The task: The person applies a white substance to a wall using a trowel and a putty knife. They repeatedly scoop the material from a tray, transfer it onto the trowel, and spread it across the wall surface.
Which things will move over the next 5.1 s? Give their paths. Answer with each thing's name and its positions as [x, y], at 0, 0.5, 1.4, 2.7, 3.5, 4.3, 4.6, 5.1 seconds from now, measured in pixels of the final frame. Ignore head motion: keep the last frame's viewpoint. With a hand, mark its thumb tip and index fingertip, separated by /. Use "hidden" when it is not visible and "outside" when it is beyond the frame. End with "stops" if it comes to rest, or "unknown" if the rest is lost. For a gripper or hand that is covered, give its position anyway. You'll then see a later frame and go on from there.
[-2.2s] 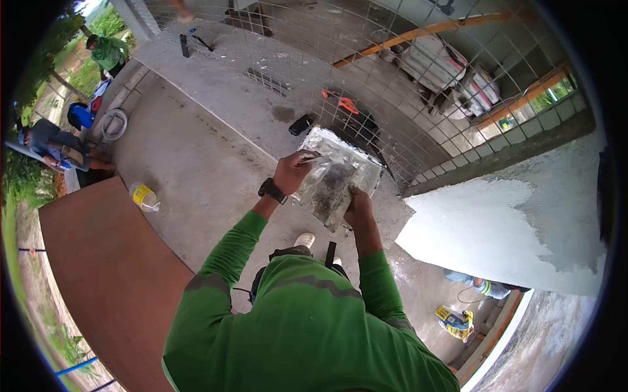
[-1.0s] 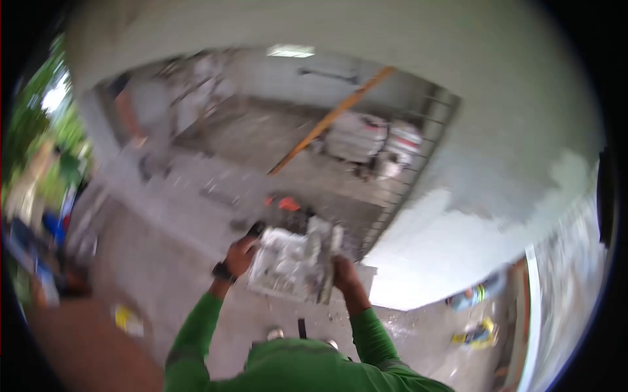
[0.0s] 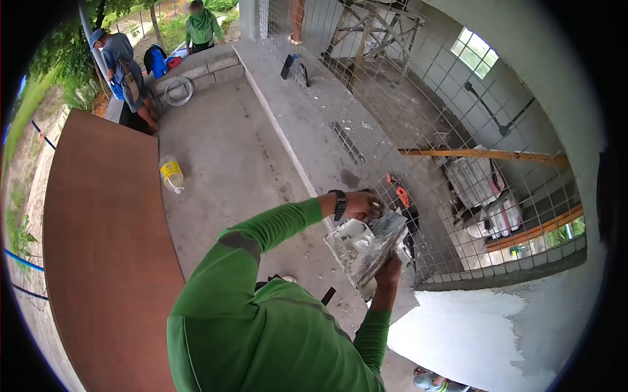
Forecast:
rectangular plastering trowel: [381, 249] [375, 241] [408, 305] [440, 332] [461, 330] [532, 312] [577, 293] [502, 347]
small metal putty knife: [383, 213] [372, 205] [323, 198] [282, 246] [302, 236] [303, 212] [309, 206] [314, 168]
left hand: [378, 215]/[384, 208] [372, 208]/[375, 203] [315, 197]/[317, 192] [272, 250]/[271, 247] [292, 239]/[293, 237] [294, 214]/[294, 214] [300, 207]/[301, 206] [303, 176]/[307, 173]
right hand: [392, 250]/[383, 239] [388, 243]/[381, 232] [417, 313]/[417, 301] [440, 349]/[443, 338] [467, 346]/[467, 333] [542, 332]/[539, 326] unknown

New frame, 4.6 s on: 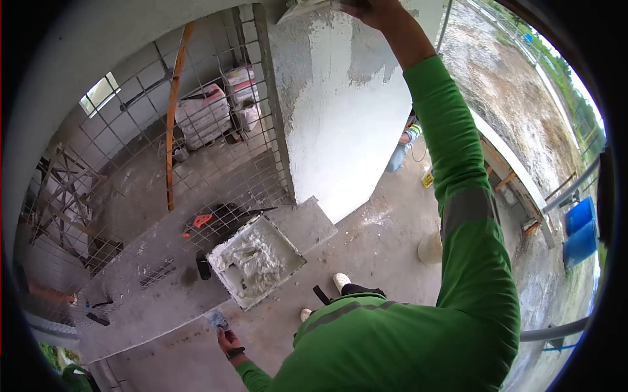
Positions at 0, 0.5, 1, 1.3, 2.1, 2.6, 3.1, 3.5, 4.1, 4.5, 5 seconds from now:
rectangular plastering trowel: [309, 8] [361, 103] [376, 17] [364, 126] [330, 183] [323, 203] [396, 117] [374, 70] [333, 127] [396, 60] [419, 82]
small metal putty knife: [217, 320] [177, 327] [183, 301] [229, 245] [313, 178] [295, 192] [268, 240] [244, 261] [244, 239] stops
left hand: [219, 330]/[219, 328] [186, 338]/[183, 332] [187, 314]/[182, 308] [223, 259]/[218, 252] [310, 186]/[307, 178] [282, 213]/[292, 193] [268, 245]/[264, 235] [248, 268]/[241, 260] [246, 250]/[238, 242] [249, 254]/[239, 243] [250, 255]/[242, 244]
right hand: outside [380, 90]/[370, 93] [416, 5]/[402, 8] [381, 120]/[373, 113] [348, 193]/[344, 180] [334, 192]/[317, 194] [402, 124]/[400, 115] [368, 90]/[376, 82] [342, 124]/[342, 116] [392, 84]/[397, 80] [411, 90]/[417, 85]

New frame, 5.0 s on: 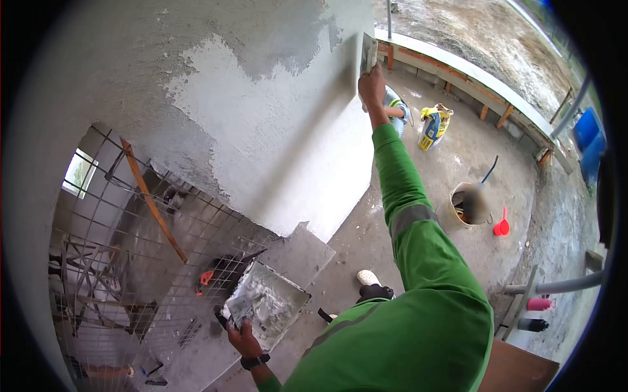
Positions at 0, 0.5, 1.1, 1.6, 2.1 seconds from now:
rectangular plastering trowel: [367, 59] [299, 100] [369, 40] [257, 146] [331, 77]
small metal putty knife: [239, 309] [219, 289] [233, 293] [204, 294] [229, 339]
left hand: [246, 321]/[236, 313] [224, 306]/[217, 298] [240, 308]/[230, 300] [212, 314]/[205, 308] [235, 350]/[224, 344]
right hand: [361, 74]/[367, 64] [314, 128]/[318, 107] [368, 65]/[373, 52] [277, 161]/[274, 143] [326, 102]/[335, 91]

